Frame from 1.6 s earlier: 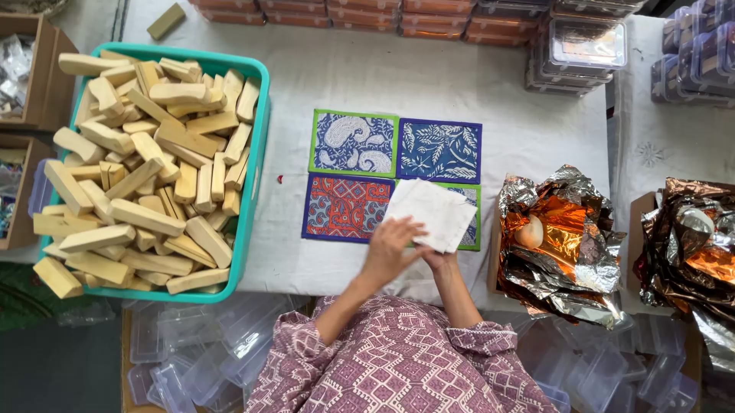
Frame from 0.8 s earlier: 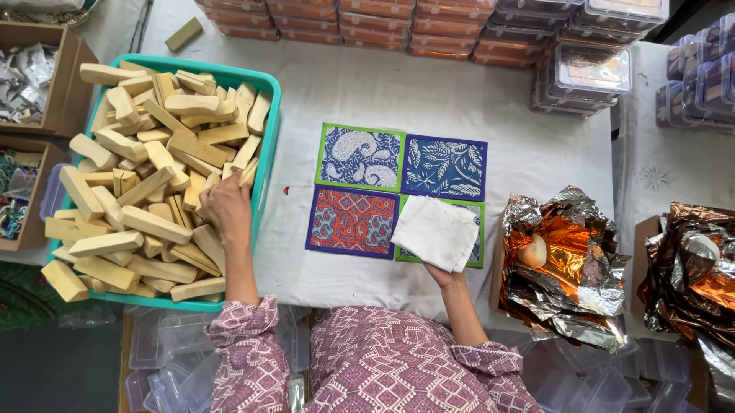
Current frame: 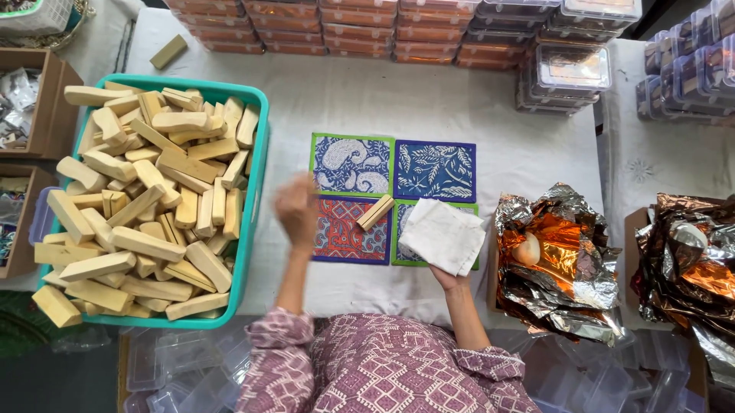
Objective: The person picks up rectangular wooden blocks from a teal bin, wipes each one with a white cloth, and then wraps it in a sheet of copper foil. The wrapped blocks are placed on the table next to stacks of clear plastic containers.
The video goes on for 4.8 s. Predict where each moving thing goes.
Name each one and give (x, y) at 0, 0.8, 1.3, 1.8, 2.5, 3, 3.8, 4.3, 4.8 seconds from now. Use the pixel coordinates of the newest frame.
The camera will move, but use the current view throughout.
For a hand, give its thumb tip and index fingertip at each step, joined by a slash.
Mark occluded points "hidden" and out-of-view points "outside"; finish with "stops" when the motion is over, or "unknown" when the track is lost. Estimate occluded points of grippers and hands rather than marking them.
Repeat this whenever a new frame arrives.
white cloth: (443, 235) (427, 235) (415, 218) (411, 227) (401, 228) (431, 219) (407, 224) (431, 216) (392, 227)
rectangular wooden block: (234, 169) (417, 241) (415, 236) (394, 224) (399, 210) (423, 246) (388, 227) (418, 244) (395, 208)
left hand: (314, 186)/(311, 179) (401, 247)/(397, 239) (408, 249)/(377, 213) (384, 215)/(378, 195) (404, 244)/(378, 202) (414, 251)/(409, 230) (391, 227)/(379, 212) (414, 257)/(402, 235) (401, 244)/(359, 206)
right hand: (465, 238)/(446, 223) (434, 237)/(422, 226) (424, 212)/(407, 211) (412, 219)/(406, 218) (411, 222)/(403, 218) (441, 218)/(432, 214) (419, 221)/(406, 218) (453, 216)/(436, 209) (401, 224)/(397, 213)

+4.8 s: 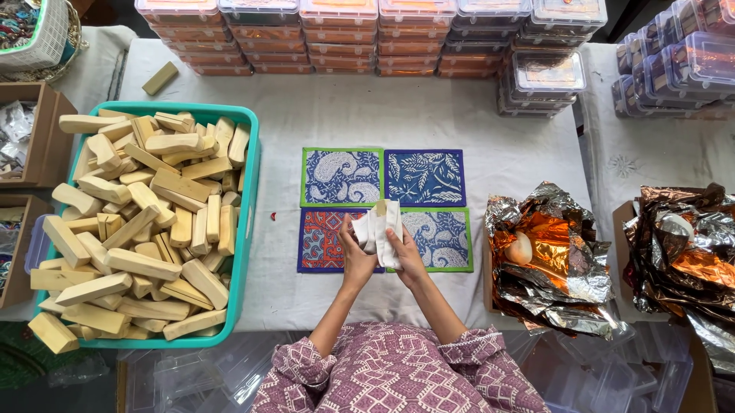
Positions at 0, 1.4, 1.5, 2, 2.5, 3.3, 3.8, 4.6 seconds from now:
white cloth: (380, 233) (389, 231) (395, 232) (403, 225) (406, 226) (415, 219) (428, 222) (423, 223)
rectangular wooden block: (381, 213) (385, 211) (375, 221) (379, 240) (399, 249) (407, 224) (412, 207) (412, 207)
left hand: (390, 249)/(346, 214) (388, 250)/(361, 220) (379, 238)/(363, 213) (379, 238)/(370, 232) (407, 260)/(373, 223) (359, 235)/(353, 226) (366, 239)/(355, 219) (411, 243)/(398, 214)
right hand: (389, 229)/(385, 219) (397, 231)/(392, 221) (397, 230)/(391, 224) (407, 224)/(402, 220) (421, 221)/(404, 218) (404, 245)/(398, 221) (460, 221)/(444, 212) (467, 226)/(429, 210)

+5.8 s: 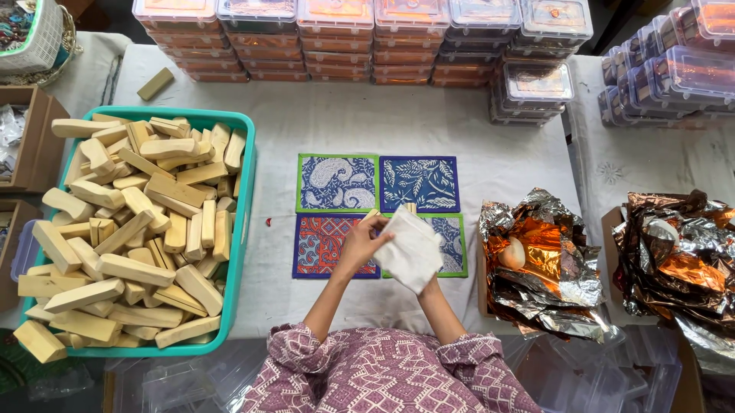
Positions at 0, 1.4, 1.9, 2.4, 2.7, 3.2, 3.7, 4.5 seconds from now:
white cloth: (409, 248) (411, 234) (386, 243) (409, 241) (415, 241) (418, 241) (417, 237) (388, 245)
rectangular wooden block: (370, 223) (399, 245) (376, 227) (389, 239) (407, 250) (399, 235) (389, 219) (374, 224)
left hand: (397, 237)/(393, 225) (404, 266)/(397, 235) (379, 239)/(366, 211) (388, 244)/(380, 236) (400, 261)/(396, 252) (381, 243)/(380, 238) (376, 237)/(373, 228) (380, 248)/(356, 213)
right hand: (430, 230)/(399, 221) (416, 228)/(399, 229) (390, 235)/(383, 235) (427, 226)/(413, 221) (432, 226)/(416, 223) (432, 226)/(415, 221) (429, 229)/(408, 219) (394, 234)/(386, 232)

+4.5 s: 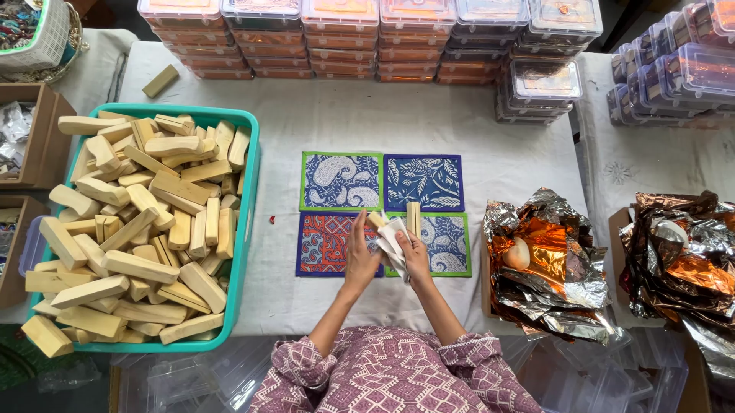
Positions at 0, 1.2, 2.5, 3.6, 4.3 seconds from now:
white cloth: (392, 243) (399, 239) (398, 241) (410, 210) (408, 217)
left hand: (384, 246)/(360, 211) (389, 247)/(368, 215) (391, 251)/(380, 227) (389, 247)/(385, 226) (389, 248)/(387, 225)
right hand: (398, 232)/(390, 230) (404, 231)/(398, 226) (407, 231)/(400, 228) (408, 219)/(402, 204) (402, 233)/(408, 210)

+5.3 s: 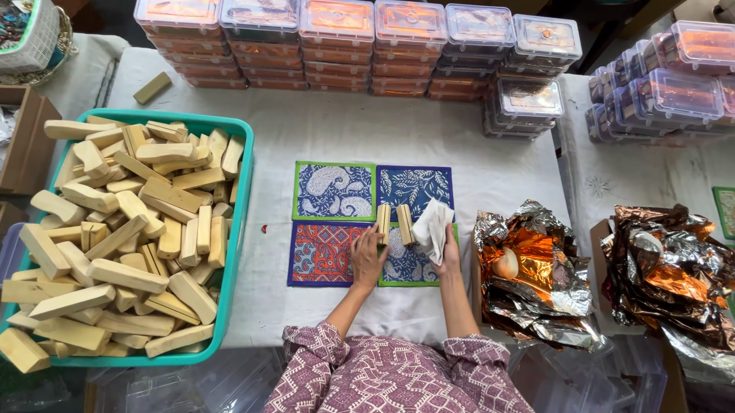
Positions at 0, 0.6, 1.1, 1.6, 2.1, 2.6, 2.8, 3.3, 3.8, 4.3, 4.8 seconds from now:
white cloth: (433, 228) (404, 228) (390, 239) (401, 236) (465, 183) stops
rectangular wooden block: (382, 224) (393, 236) (381, 215) (373, 233) (376, 237) (375, 243) (369, 240) (363, 230) (376, 229) (385, 229) (387, 235)
rectangular wooden block: (405, 224) (405, 224) (405, 224) (405, 224) (405, 224) (410, 216) (415, 217) (416, 223) (387, 226) stops
left hand: (391, 248)/(380, 229) (399, 261)/(396, 242) (387, 245)/(371, 214) (370, 239)/(362, 229) (377, 244)/(366, 230) (369, 244)/(367, 228) (368, 235)/(367, 230) (360, 227)/(367, 229) (381, 236)/(379, 230) (389, 240)/(382, 221) (380, 245)/(384, 224)
right hand: (451, 223)/(437, 214) (410, 224)/(405, 218) (400, 229)/(394, 224) (408, 237)/(416, 222) (430, 205)/(442, 188) (410, 230)/(408, 211) (411, 228)/(421, 202) (411, 229)/(423, 215) (388, 238)/(390, 222) (405, 234)/(409, 221) (395, 246)/(388, 222)

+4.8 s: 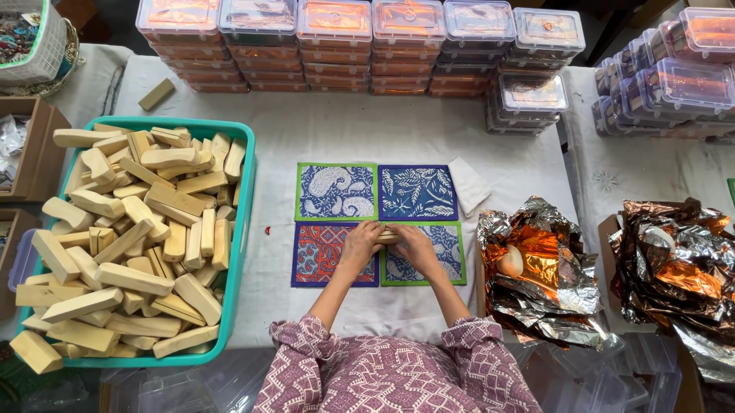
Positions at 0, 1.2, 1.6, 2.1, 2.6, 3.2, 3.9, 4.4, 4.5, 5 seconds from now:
white cloth: (469, 185) (469, 185) (469, 185) (497, 190) stops
left hand: (381, 247)/(384, 226) (376, 244)/(378, 226) (376, 245)/(378, 227) (376, 243)/(378, 226) (376, 243)/(378, 225) (375, 240)/(377, 221) (360, 247)/(345, 224) (350, 251)/(344, 239) stops
right hand: (395, 248)/(388, 224) (414, 214)/(420, 191) (397, 254)/(397, 214) (432, 195)/(463, 187) (401, 242)/(394, 223) (399, 240)/(394, 219) (513, 224)/(523, 214) (552, 251)/(563, 248) (553, 247)/(562, 245) (536, 254)/(559, 250)

